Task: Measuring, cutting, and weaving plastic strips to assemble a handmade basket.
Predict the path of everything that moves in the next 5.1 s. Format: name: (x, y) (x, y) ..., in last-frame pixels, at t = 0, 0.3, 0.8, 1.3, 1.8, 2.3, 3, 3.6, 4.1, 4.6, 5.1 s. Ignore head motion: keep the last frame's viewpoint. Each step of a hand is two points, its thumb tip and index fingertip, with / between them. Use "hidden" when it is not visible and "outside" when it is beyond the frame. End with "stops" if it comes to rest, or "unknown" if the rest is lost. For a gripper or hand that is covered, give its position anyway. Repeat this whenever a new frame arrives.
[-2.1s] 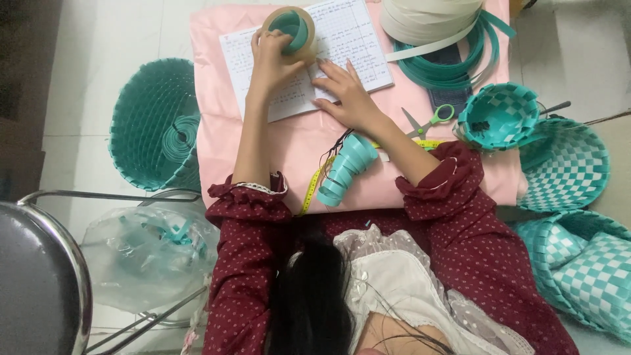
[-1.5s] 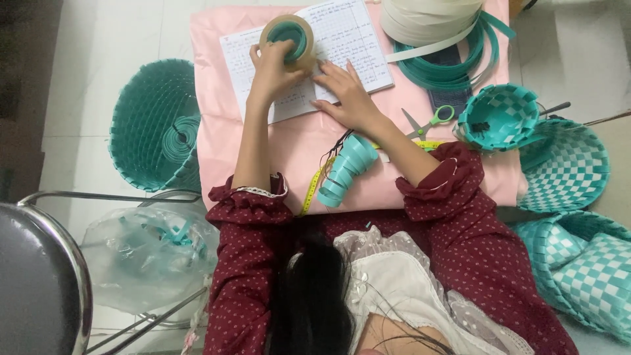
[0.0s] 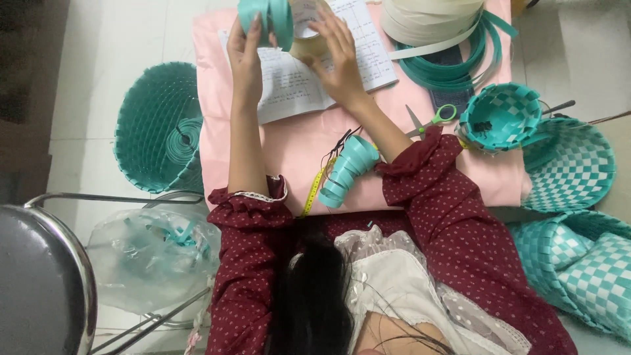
coil of teal plastic strips: (266, 20) (299, 27) (248, 21) (314, 40) (253, 24) (322, 41) (331, 37) (332, 41) (380, 21) (355, 34) (350, 36)
left hand: (259, 22)/(268, 22) (298, 37)/(293, 20) (239, 21)/outside (309, 46)/(301, 27) (252, 22)/(246, 8) (319, 50)/(317, 31) (319, 52)/(325, 36) (335, 68)/(327, 49) (270, 25)/(282, 20) (327, 55)/(332, 57) (327, 59)/(341, 55)
right hand: (299, 56)/(308, 26) (315, 48)/(318, 43) (402, 18)/(396, 14) (341, 46)/(342, 36) (396, 16)/(387, 11) (316, 68)/(325, 57) (342, 44)/(344, 42) (340, 45)/(341, 47) (386, 21)/(379, 13) (351, 39)/(365, 17) (335, 55)/(353, 22)

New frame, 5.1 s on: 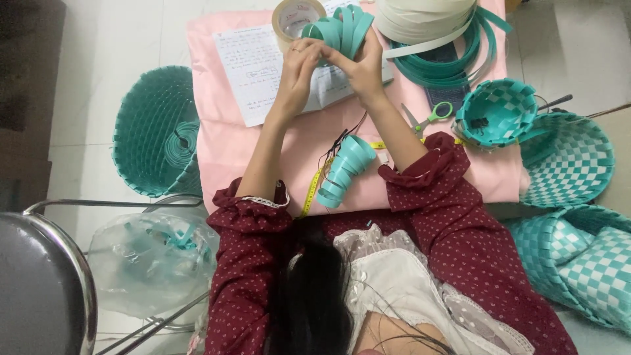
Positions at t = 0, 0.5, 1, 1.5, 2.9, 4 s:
coil of teal plastic strips: (338, 34) (335, 35) (317, 57) (310, 59) (308, 52) (299, 15)
left hand: (316, 57)/(330, 53) (310, 57)/(316, 41) (305, 74)/(305, 19) (298, 56)/(298, 38) (296, 43)/(296, 39) (234, 25)/(235, 15)
right hand: (324, 52)/(340, 19) (322, 58)/(336, 16) (323, 67)/(314, 39) (313, 66)/(319, 32) (322, 48)/(321, 30) (306, 29)/outside

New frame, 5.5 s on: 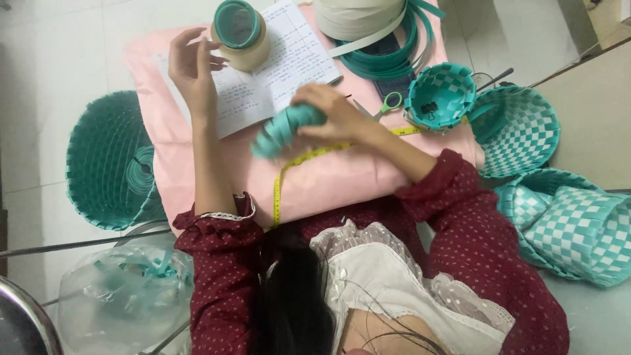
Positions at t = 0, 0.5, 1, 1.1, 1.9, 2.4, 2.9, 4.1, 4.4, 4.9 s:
curled teal strip bundle with black tie: (288, 128) (290, 66) (295, 61) (295, 61) (307, 82) (261, 72) (282, 77) (282, 84) (277, 71) (278, 71)
left hand: (208, 44)/(201, 32) (253, 92)/(240, 57) (95, 68)/(87, 52) (84, 75)/(92, 63) (301, 105)/(296, 64) (256, 81)/(245, 46) (280, 89)/(267, 38) (222, 64)/(230, 43) (238, 58)/(221, 34) (264, 67)/(247, 45)
right hand: (301, 134)/(294, 107) (313, 78)/(320, 55) (315, 75)/(327, 50) (314, 76)/(325, 51) (324, 63)/(329, 41) (343, 55)/(336, 48) (301, 111)/(304, 98) (301, 115)/(303, 104) (304, 95)/(299, 92) (303, 98)/(297, 90)

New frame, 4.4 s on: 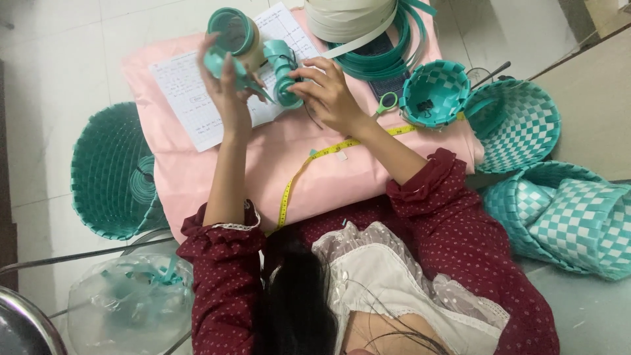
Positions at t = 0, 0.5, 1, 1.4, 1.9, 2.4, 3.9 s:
curled teal strip bundle with black tie: (271, 72) (273, 72) (291, 77) (314, 76) (303, 78) (284, 85) (306, 113)
left hand: (232, 61)/(214, 38) (259, 69)/(242, 48) (304, 93)/(291, 85) (225, 57)/(217, 73) (253, 74)/(244, 80) (274, 93)/(268, 88) (275, 94)/(272, 94)
right hand: (298, 95)/(294, 92) (298, 98)/(291, 91) (310, 89)/(310, 85) (336, 59)/(336, 59) (327, 66)/(329, 67) (314, 77)/(318, 77) (296, 176)/(288, 170)

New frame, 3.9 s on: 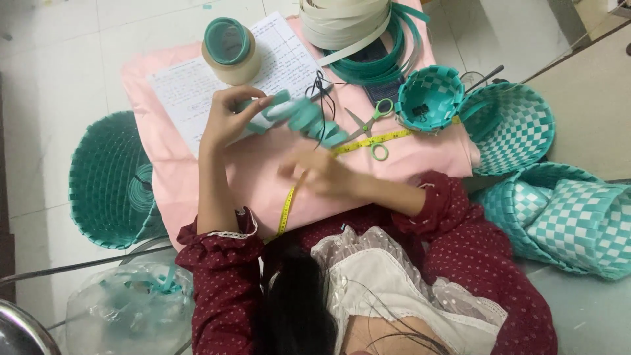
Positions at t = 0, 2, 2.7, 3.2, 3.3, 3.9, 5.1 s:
yellow measuring tape: (320, 158) (320, 72) (272, 100) (262, 104) (260, 101) (256, 94) (259, 99)
left hand: (269, 98)/(267, 98) (279, 124)/(286, 117) (257, 119)/(252, 89) (230, 113)/(223, 108) (225, 110)/(217, 106) (222, 104)/(208, 102) (224, 99)/(222, 83)
right hand: (291, 179)/(282, 173) outside (270, 97)/(273, 98) (277, 99)/(268, 96) (278, 98)/(269, 95) (271, 98)/(275, 97) (265, 107)/(261, 100)

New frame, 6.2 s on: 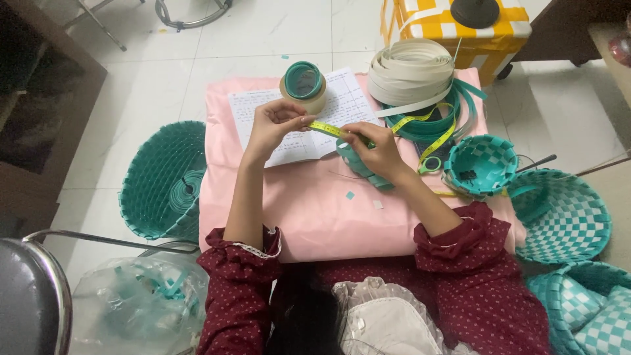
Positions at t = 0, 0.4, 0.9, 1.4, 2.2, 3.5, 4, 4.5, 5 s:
yellow measuring tape: (330, 129) (329, 129) (329, 132) (324, 124) (320, 120) (321, 121) (336, 134) (401, 125) (326, 124)
left hand: (307, 120)/(304, 109) (307, 118)/(307, 108) (304, 126)/(303, 114) (288, 117)/(285, 106) (289, 107)/(286, 96) (288, 108)/(287, 98) (312, 111)/(311, 95) (341, 130)/(336, 132) (302, 109)/(298, 118)
right hand: (342, 137)/(340, 130) (343, 134)/(339, 127) (343, 139)/(339, 130) (352, 128)/(345, 124) (351, 130)/(342, 122) (352, 129)/(344, 123) (348, 133)/(340, 127) (346, 137)/(340, 132) (348, 132)/(344, 129)

